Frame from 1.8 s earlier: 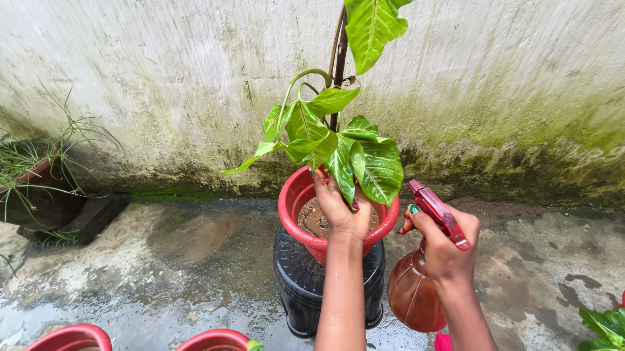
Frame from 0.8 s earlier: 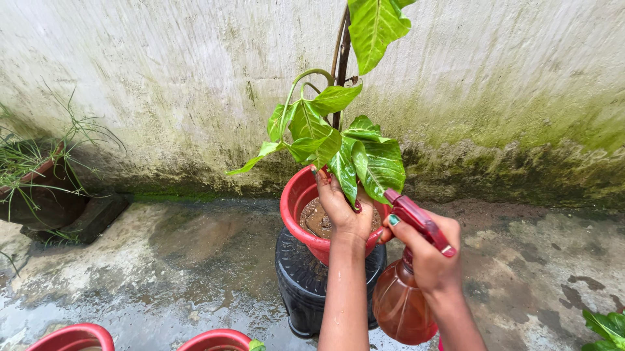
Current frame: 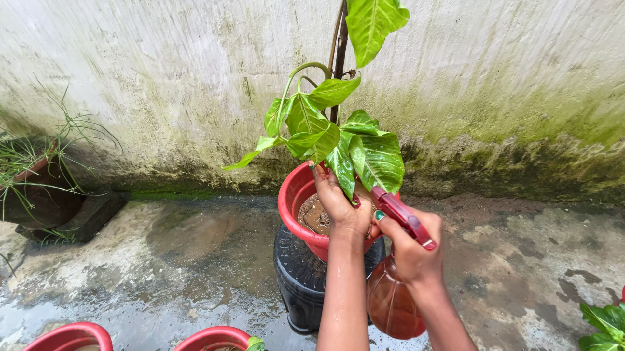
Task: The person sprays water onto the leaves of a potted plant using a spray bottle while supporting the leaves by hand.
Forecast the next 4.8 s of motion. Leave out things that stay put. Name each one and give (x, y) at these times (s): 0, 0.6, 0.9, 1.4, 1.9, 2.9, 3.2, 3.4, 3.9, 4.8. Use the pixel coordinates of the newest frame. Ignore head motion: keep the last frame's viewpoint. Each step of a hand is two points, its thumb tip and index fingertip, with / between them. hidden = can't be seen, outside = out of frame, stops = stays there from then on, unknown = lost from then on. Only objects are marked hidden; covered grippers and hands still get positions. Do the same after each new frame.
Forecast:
red spray bottle: (395, 272) (395, 273) (403, 269) (420, 262) (427, 258) (422, 260) (432, 258) (436, 257) (437, 258) (406, 267)
right hand: (383, 220)/(374, 221) (385, 222)/(374, 225) (394, 216)/(382, 215) (420, 208)/(406, 204) (423, 207)/(410, 205) (417, 205)/(405, 205) (436, 203)/(423, 201) (435, 203)/(425, 198) (438, 205)/(426, 200) (395, 218)/(385, 214)

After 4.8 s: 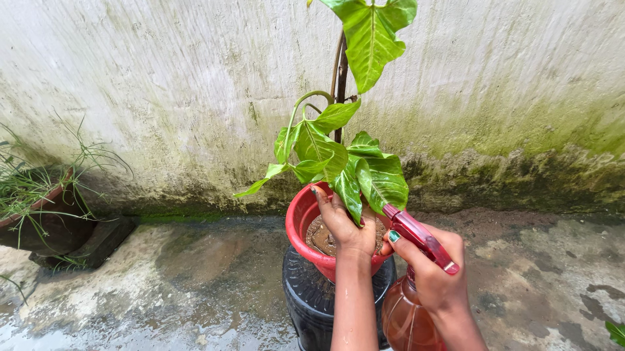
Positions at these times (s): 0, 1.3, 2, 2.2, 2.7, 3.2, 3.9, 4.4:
red spray bottle: (411, 291) (410, 290) (411, 290) (410, 288) (412, 288) (413, 287) (416, 285) (427, 279)
right hand: (398, 240)/(387, 237) (396, 240)/(387, 242) (396, 241)/(387, 241) (399, 240)/(390, 244) (401, 238)/(392, 241) (402, 239)/(393, 240) (410, 237)/(398, 233) (427, 230)/(416, 223)

